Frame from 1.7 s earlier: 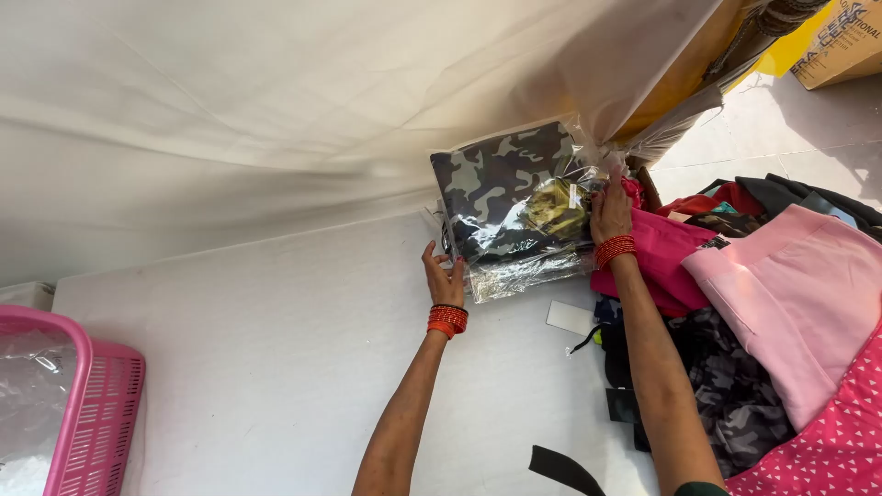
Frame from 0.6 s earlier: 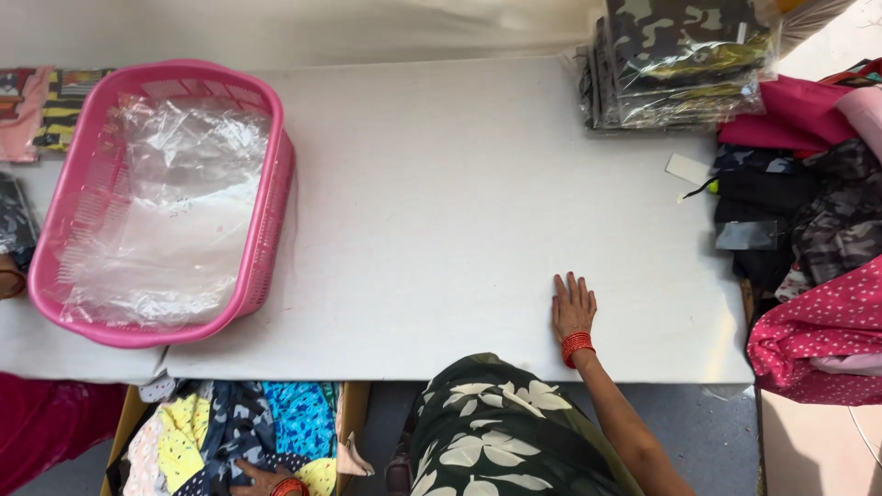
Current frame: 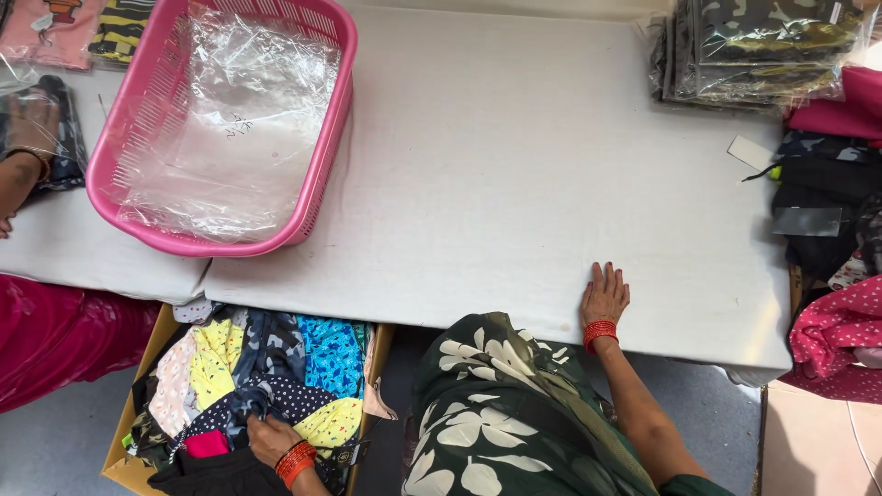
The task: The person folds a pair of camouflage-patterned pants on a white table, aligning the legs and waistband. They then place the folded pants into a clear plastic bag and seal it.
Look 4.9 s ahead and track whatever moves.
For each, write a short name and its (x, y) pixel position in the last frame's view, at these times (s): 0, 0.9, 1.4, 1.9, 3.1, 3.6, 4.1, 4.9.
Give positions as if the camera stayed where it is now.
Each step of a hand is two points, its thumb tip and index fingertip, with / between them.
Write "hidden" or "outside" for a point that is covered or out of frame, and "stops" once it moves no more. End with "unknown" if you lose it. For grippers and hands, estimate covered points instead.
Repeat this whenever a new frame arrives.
blue camouflage pants: (265, 369) hidden hidden hidden (626, 232) (639, 229) (732, 177) (586, 196)
bunch of yellow, grey and navy dotted garments: (216, 365) hidden hidden (297, 298) (267, 349) hidden hidden (225, 417)
right hand: (590, 283)/(596, 262) (586, 281)/(592, 260) (589, 284)/(593, 262) (520, 262)/(538, 222) (674, 257)/(652, 252) (668, 238)/(660, 241) (752, 204)/(764, 201) (558, 288)/(554, 238)

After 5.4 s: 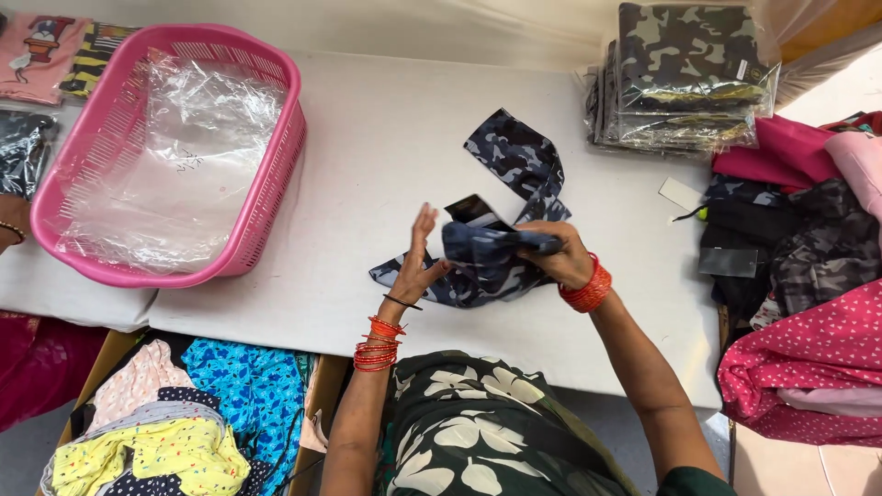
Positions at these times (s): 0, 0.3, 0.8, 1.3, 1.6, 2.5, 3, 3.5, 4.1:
blue camouflage pants: (503, 234) (520, 253) (549, 225) (565, 256) (550, 288) (483, 218) (464, 240) (462, 218) (502, 239)
left hand: (455, 262)/(425, 205) (493, 295)/(500, 243) (465, 254)/(460, 215) (485, 275)/(492, 200) (483, 237)/(506, 231) (381, 219)/(390, 216) (368, 201)/(377, 203) (353, 190)/(372, 187) (428, 308)/(445, 303)
right hand: (518, 254)/(508, 240) (572, 194)/(554, 177) (608, 174)/(596, 148) (722, 184)/(700, 157) (708, 262)/(695, 255) (637, 184)/(651, 167) (615, 161)/(627, 147) (606, 153)/(599, 130) (655, 187)/(665, 168)

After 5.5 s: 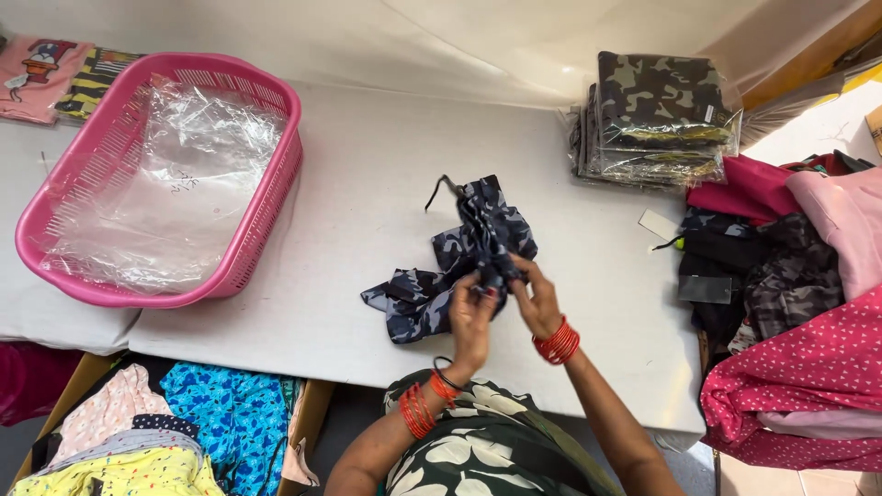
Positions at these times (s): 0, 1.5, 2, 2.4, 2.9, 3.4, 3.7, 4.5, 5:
blue camouflage pants: (469, 255) (557, 287) (482, 285) (458, 254) (446, 169) (430, 143) (489, 213) (478, 257) (476, 260)
left hand: (489, 292)/(483, 272) (523, 308)/(526, 258) (522, 273)/(518, 232) (527, 239)/(511, 167) (464, 25)/outside unknown
right hand: (522, 272)/(518, 258) (661, 260)/(635, 244) (510, 285)/(514, 259) (478, 272)/(477, 264) (464, 292)/(473, 297) (634, 239)/(634, 225) (667, 269)/(655, 249) (675, 247)/(670, 236) (650, 255)/(670, 244)

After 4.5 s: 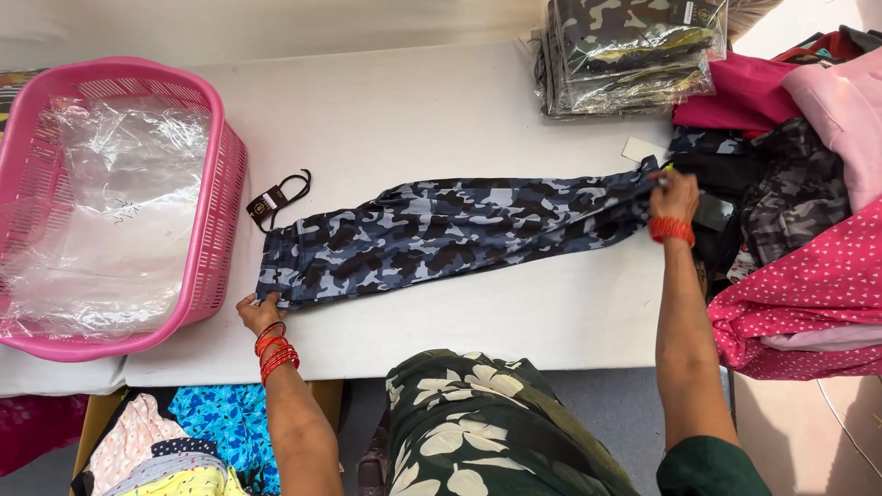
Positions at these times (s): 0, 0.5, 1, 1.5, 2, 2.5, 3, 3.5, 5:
blue camouflage pants: (455, 231) (452, 236) (454, 234) (453, 240) (452, 271) (453, 270) (444, 273) (446, 272) (449, 262)
left hand: (277, 294)/(255, 295) (242, 244)/(250, 251) (300, 320)/(278, 318) (276, 308)/(259, 306) (280, 340)/(264, 337) (439, 310)/(433, 286) (360, 297)/(353, 290) (355, 294)/(347, 290) (257, 313)/(258, 301)
right hand: (662, 189)/(656, 177) (638, 198)/(658, 183) (633, 221)/(650, 225) (661, 235)/(679, 227) (676, 275)/(691, 259) (490, 294)/(499, 262) (635, 246)/(657, 226) (571, 268)/(587, 243) (655, 160)/(667, 162)

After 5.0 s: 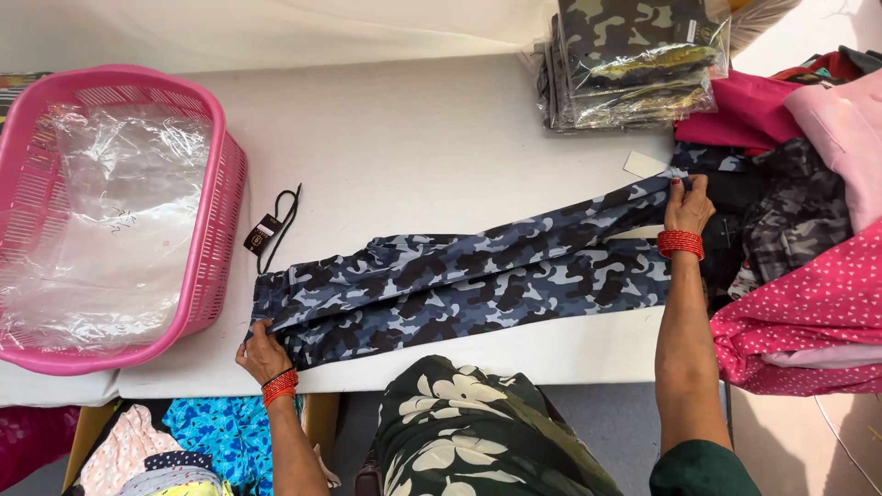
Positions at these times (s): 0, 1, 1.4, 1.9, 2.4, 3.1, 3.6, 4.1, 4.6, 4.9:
left hand: (266, 333)/(267, 321) (258, 349)/(263, 338) (269, 358)/(276, 349) (365, 260)/(379, 245) (379, 239)/(374, 240) (461, 298)/(454, 271) (395, 276)/(377, 251) (438, 308)/(429, 281) (303, 335)/(274, 340) (289, 342)/(270, 365)
right hand: (672, 179)/(685, 181) (681, 285)/(700, 275) (678, 300)/(695, 290) (643, 257)/(638, 236) (654, 250)/(654, 244) (494, 307)/(502, 271) (640, 253)/(658, 231) (564, 291)/(584, 264) (667, 284)/(697, 281) (678, 282)/(707, 289)

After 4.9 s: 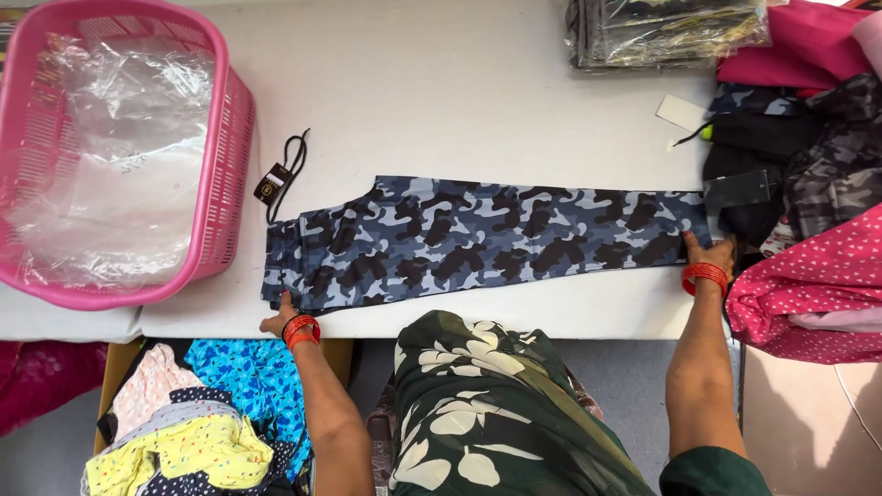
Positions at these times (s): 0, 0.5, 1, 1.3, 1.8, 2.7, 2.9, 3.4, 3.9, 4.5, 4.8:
blue camouflage pants: (475, 237) (476, 249) (474, 250) (475, 254) (474, 251) (476, 254) (477, 251) (476, 253) (479, 254) stops
left hand: (285, 289)/(268, 311) (279, 304)/(269, 309) (327, 256)/(325, 236) (331, 248)/(316, 227) (376, 291)/(360, 265) (382, 210)/(384, 195) (381, 208)/(388, 203) (384, 234)/(389, 229) (430, 237)/(422, 201) (430, 249)/(418, 211) (430, 245)/(417, 210)
right hand: (687, 232)/(719, 240) (699, 249)/(719, 255) (598, 246)/(634, 229) (588, 254)/(616, 236) (536, 277)/(557, 251) (537, 293)/(550, 266) (538, 292)/(550, 265) (539, 291)/(552, 264) (467, 265)/(480, 228) (587, 227)/(609, 200) (683, 249)/(710, 239)

